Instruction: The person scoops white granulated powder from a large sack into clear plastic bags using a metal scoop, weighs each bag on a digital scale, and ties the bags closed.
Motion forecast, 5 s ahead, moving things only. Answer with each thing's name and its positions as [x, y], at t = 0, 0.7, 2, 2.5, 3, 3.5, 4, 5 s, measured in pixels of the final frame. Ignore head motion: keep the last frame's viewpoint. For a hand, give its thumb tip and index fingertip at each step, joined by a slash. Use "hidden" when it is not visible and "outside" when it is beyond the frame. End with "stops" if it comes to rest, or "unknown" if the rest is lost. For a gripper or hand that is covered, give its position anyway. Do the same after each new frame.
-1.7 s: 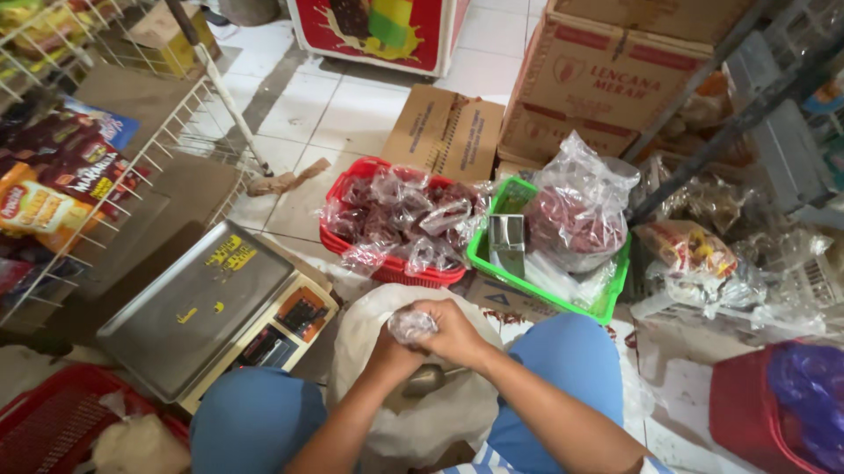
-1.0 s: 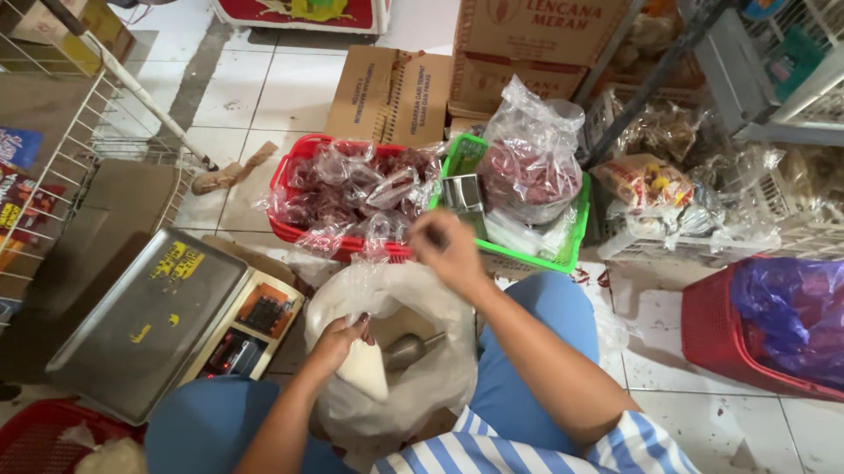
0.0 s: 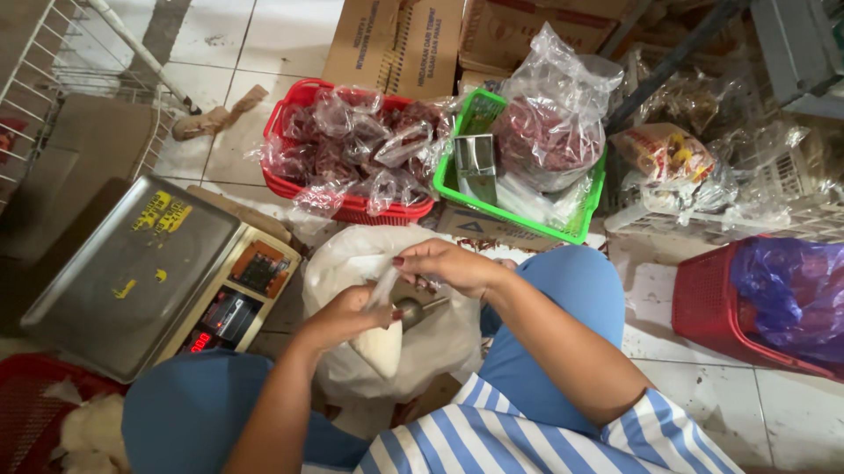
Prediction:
small clear plastic bag of white powder: [378, 338] [380, 334] [349, 304] [367, 304] [364, 310] [472, 324] [407, 321] [368, 296]
left hand: [391, 315]/[390, 319] [393, 286]/[392, 306] [341, 276]/[338, 268] [350, 288]/[345, 278] [347, 279]/[347, 274] [399, 330]/[407, 327] [371, 309]/[385, 299] [353, 270]/[349, 262]
right hand: [401, 266]/[403, 281] [440, 228]/[428, 215] [388, 272]/[396, 289] [391, 294]/[397, 305] [387, 285]/[388, 298] [404, 316]/[399, 324] [404, 276]/[395, 273] [370, 286]/[367, 268]

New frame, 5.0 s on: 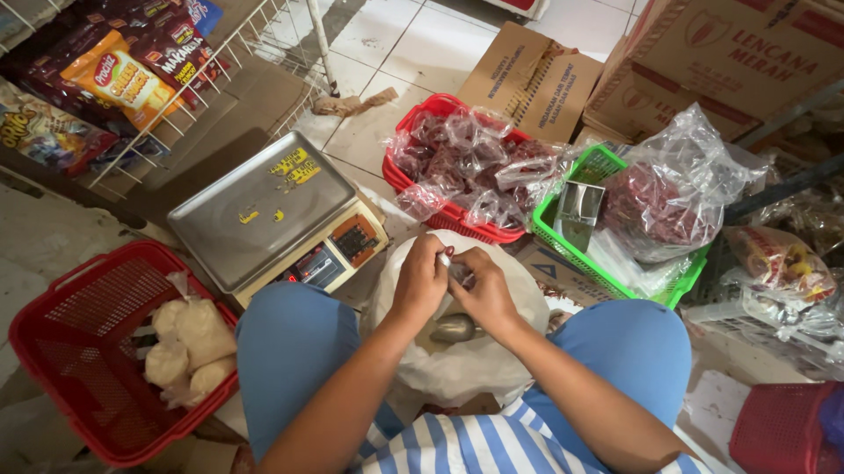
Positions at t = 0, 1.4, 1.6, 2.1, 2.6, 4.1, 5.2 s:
small clear plastic bag of white powder: [446, 286] [460, 299] [456, 301] [460, 295] [460, 286] [461, 287] [464, 296]
left hand: [440, 258]/[439, 249] [458, 266]/[460, 271] [455, 265]/[457, 269] [458, 265]/[461, 269] [453, 265]/[459, 256] [449, 264]/[458, 253] [463, 263]/[463, 265]
right hand: [450, 277]/[453, 260] [474, 279]/[467, 268] [473, 283]/[464, 270] [472, 279]/[469, 270] [462, 271]/[463, 263] [460, 263]/[462, 253] [478, 273]/[470, 265]

